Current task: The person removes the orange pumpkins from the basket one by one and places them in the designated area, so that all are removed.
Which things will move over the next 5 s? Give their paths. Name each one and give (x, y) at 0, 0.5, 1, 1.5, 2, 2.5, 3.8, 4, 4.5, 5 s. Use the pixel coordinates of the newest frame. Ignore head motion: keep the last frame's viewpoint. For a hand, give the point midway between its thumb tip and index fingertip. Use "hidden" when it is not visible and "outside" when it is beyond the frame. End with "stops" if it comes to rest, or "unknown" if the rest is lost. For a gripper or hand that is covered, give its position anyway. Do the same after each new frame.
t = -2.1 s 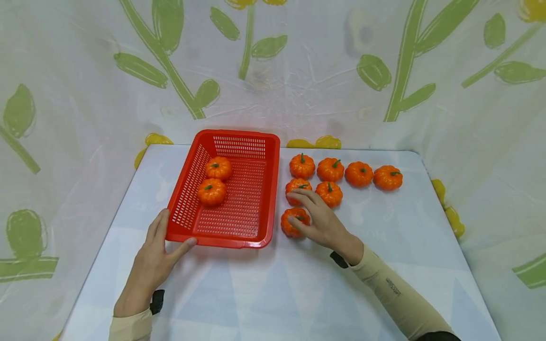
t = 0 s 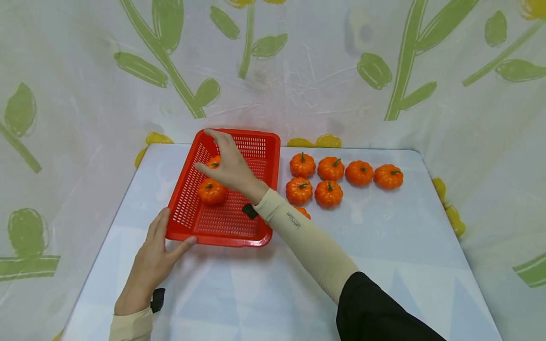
small orange pumpkin: (212, 191) (212, 191) (211, 191) (212, 191) (211, 195) (211, 195) (207, 181) (214, 180) (228, 182) (250, 184)
right hand: (197, 146) (196, 170) (199, 184) (200, 191) (201, 195) (201, 195) (199, 181) (205, 180) (220, 182) (242, 184)

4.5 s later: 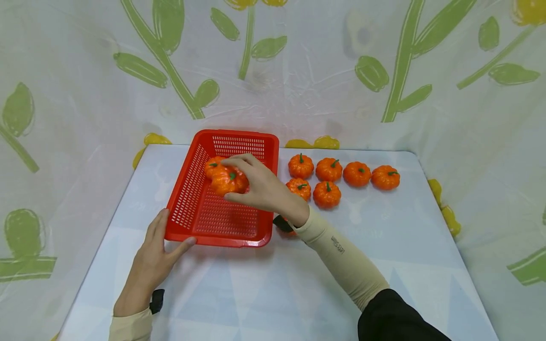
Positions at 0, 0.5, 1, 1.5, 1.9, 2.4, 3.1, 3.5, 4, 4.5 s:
small orange pumpkin: (229, 181) (250, 183) (277, 185) (301, 190) (317, 201) (325, 214) (326, 223) stops
right hand: (220, 181) (242, 184) (269, 184) (294, 190) (312, 202) (320, 214) (321, 224) (320, 223) (320, 223) (323, 213)

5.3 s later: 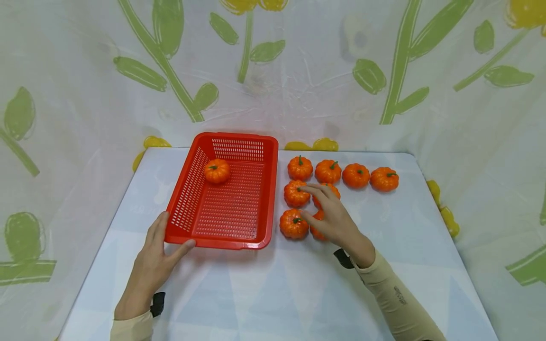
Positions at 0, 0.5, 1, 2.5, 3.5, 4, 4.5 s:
right hand: (298, 202) (275, 193) (242, 183) (210, 151) (209, 170) (209, 176) (210, 178)

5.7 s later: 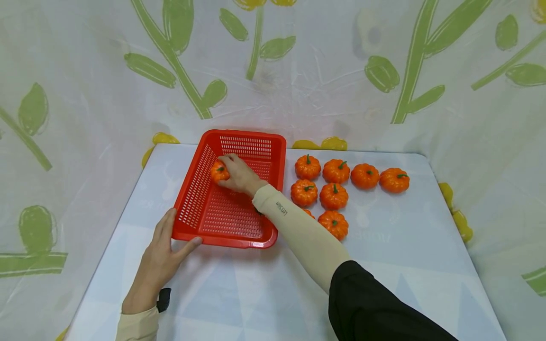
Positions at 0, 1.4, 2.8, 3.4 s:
small orange pumpkin: (223, 172) (236, 161) (360, 201) (367, 225)
right hand: (215, 170) (230, 160) (356, 201) (365, 226)

